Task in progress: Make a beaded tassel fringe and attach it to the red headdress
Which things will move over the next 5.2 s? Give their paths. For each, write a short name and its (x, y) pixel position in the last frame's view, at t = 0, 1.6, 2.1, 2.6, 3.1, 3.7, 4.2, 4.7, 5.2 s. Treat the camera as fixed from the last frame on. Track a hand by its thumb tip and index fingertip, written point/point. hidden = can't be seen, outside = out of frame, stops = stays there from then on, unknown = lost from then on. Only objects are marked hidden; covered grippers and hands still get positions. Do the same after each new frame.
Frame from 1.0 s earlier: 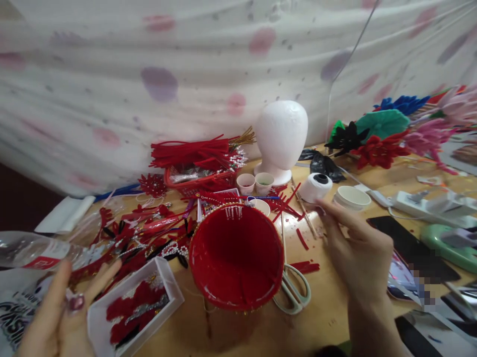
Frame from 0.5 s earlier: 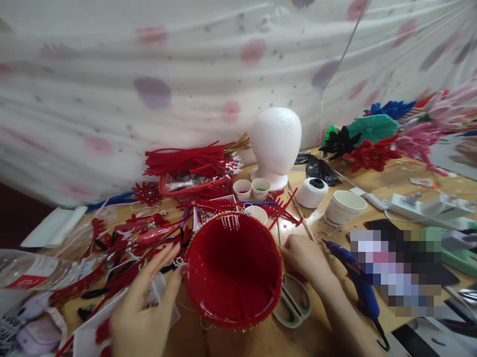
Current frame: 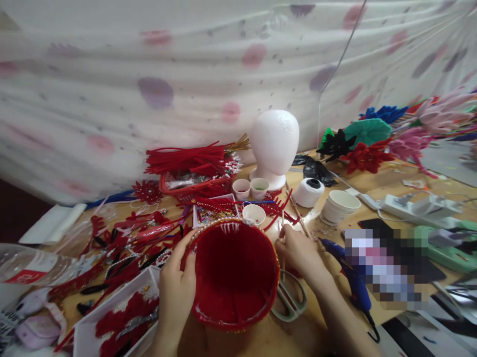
red headdress with pearl trim and tassels: (233, 275) (218, 279) (218, 278) (220, 280) stops
long wooden stick: (284, 242) (236, 264) (234, 260) (250, 269) (253, 273) (247, 285) (264, 286) (268, 299) (284, 289)
left hand: (192, 247)/(195, 230) (202, 240)/(206, 238) (201, 241)/(205, 238) (201, 241)/(205, 238) (204, 240)/(204, 239) (201, 241)/(203, 238) (201, 241)/(203, 238) (198, 239)/(201, 239) (196, 241)/(196, 240)
right hand: (284, 240)/(280, 237) (244, 271)/(241, 271) (242, 267)/(236, 269) (249, 271)/(243, 277) (243, 266)/(236, 270) (237, 272)/(221, 275) (238, 265)/(235, 264) (238, 280)/(226, 281) (260, 275)/(254, 270)

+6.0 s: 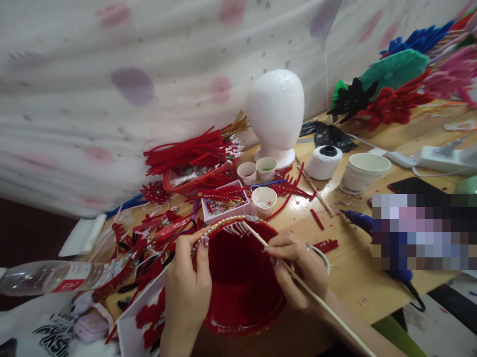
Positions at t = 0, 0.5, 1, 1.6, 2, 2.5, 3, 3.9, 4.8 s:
long wooden stick: (308, 289) (310, 291) (316, 273) (312, 256) (307, 252) (304, 253) (302, 251) (296, 244) (357, 254)
left hand: (203, 241)/(204, 237) (202, 241)/(206, 238) (202, 242)/(204, 238) (202, 243)/(204, 239) (203, 242)/(205, 238) (202, 243)/(205, 238) (203, 243)/(205, 238) (202, 242)/(204, 236) (195, 252)/(201, 234)
right hand: (276, 261)/(268, 257) (276, 260)/(266, 255) (277, 245)/(278, 259) (292, 236)/(291, 263) (288, 241)/(290, 256) (282, 249)/(284, 252) (292, 234)/(284, 255) (292, 247)/(288, 241) (353, 240)/(328, 217)

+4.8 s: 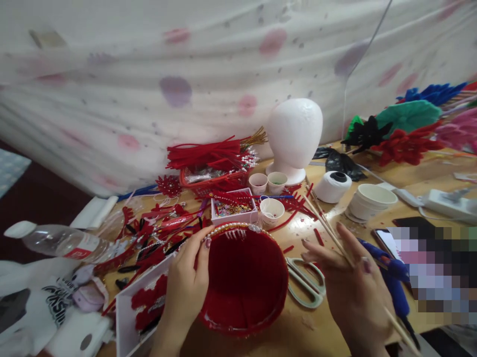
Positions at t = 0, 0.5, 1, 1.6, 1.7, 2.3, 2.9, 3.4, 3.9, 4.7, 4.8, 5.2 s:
red headdress with pearl trim and tassels: (241, 280) (231, 271) (232, 233) (243, 248) (241, 239) (256, 190) (255, 197) (259, 200) (251, 201) (254, 175) (244, 160) (203, 109)
long wooden stick: (356, 270) (292, 251) (432, 247) (451, 278) (439, 260) hidden hidden hidden hidden (466, 191) (408, 165) (320, 167)
left hand: (205, 243)/(212, 228) (195, 291)/(198, 269) (184, 298)/(206, 304) (211, 300)/(211, 275) (206, 284)/(209, 263) unknown
right hand: (354, 256)/(333, 233) (275, 261)/(259, 252) (313, 273)/(289, 247) (319, 274)/(290, 255) (315, 258)/(287, 249) (354, 223)/(315, 220) (353, 232)/(324, 219) (352, 232)/(323, 228) (348, 240)/(311, 228) (333, 204)/(296, 204) (309, 183)/(303, 174) (340, 122)/(290, 136)

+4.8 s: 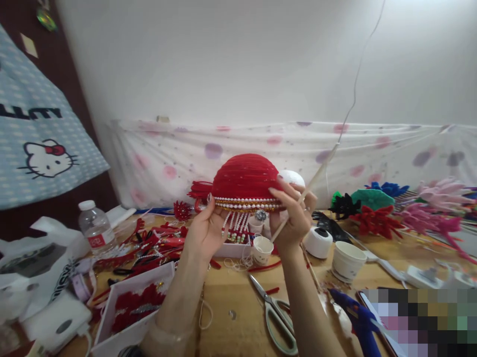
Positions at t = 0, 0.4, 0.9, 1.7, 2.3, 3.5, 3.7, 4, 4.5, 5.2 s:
red headdress with pearl trim and tassels: (247, 185) (234, 162) (259, 182) (265, 190) (252, 204) (240, 303) (240, 299) (240, 299) (243, 300) (245, 301)
long wooden stick: (305, 193) (287, 201) hidden hidden hidden (267, 247) (268, 249) (269, 252) (268, 253) (272, 256)
left hand: (213, 198)/(219, 184) (201, 181)/(205, 164) (228, 192)/(235, 189) (245, 220)/(253, 209) (224, 225)/(225, 204) (219, 256)/(229, 241) (220, 254)/(227, 241) (222, 249)/(227, 242) (221, 249)/(228, 242) (227, 252)/(231, 244)
right hand: (275, 200)/(270, 192) (293, 180)/(273, 183) (291, 184)/(288, 172) (298, 183)/(285, 178) (284, 185)/(281, 181) (251, 247)/(241, 244) (253, 249)/(243, 243) (253, 249)/(244, 242) (254, 251)/(247, 246) (257, 255)/(249, 248)

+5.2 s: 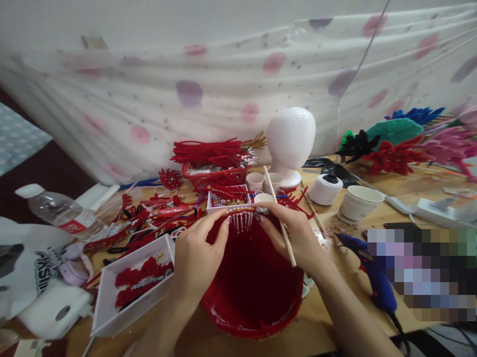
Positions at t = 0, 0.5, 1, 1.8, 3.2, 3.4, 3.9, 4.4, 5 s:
red headdress with pearl trim and tassels: (250, 270) (251, 271) (252, 272) (251, 274) (247, 285) (246, 285) (251, 242) hidden hidden
long wooden stick: (279, 216) (278, 216) (279, 218) (280, 219) (277, 233) (276, 231) (324, 226) hidden hidden
left hand: (224, 220)/(228, 209) (223, 221)/(227, 211) (220, 222)/(229, 213) (219, 220)/(227, 217) (222, 228)/(224, 235) (220, 226)/(222, 234) (199, 228)/(203, 242) unknown
right hand: (262, 218)/(251, 211) (265, 220)/(251, 212) (262, 220)/(249, 214) (261, 220)/(246, 213) (255, 234)/(242, 227) (255, 234)/(241, 223) (299, 226)/(279, 203) unknown

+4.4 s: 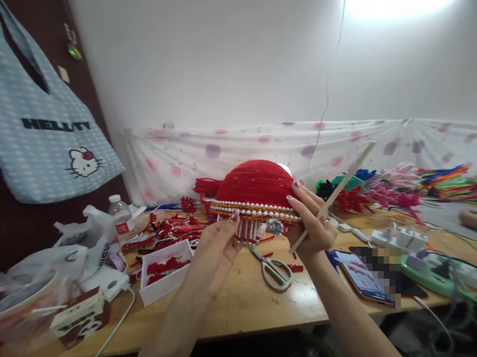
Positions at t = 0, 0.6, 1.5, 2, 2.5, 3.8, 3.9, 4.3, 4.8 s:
red headdress with pearl trim and tassels: (255, 195) (255, 187) (247, 193) (243, 210) (239, 200) (247, 153) (250, 152) (248, 161) (249, 163)
long wooden stick: (333, 196) (327, 186) (295, 186) (288, 192) (286, 189) hidden hidden hidden hidden
left hand: (243, 215)/(246, 223) (256, 203)/(249, 208) (229, 211)/(229, 202) (212, 207)/(219, 218) (237, 206)/(235, 193) (209, 175)/(228, 173) (211, 180)/(230, 181) (217, 192)/(223, 186) (222, 198)/(224, 184)
right hand: (294, 217)/(288, 199) (292, 208)/(286, 192) (280, 189)/(271, 172) (271, 187)/(261, 179) (272, 191)/(260, 177) (276, 154)/(269, 151) (277, 154)/(269, 150) (279, 156)/(268, 152) (278, 159)/(271, 155)

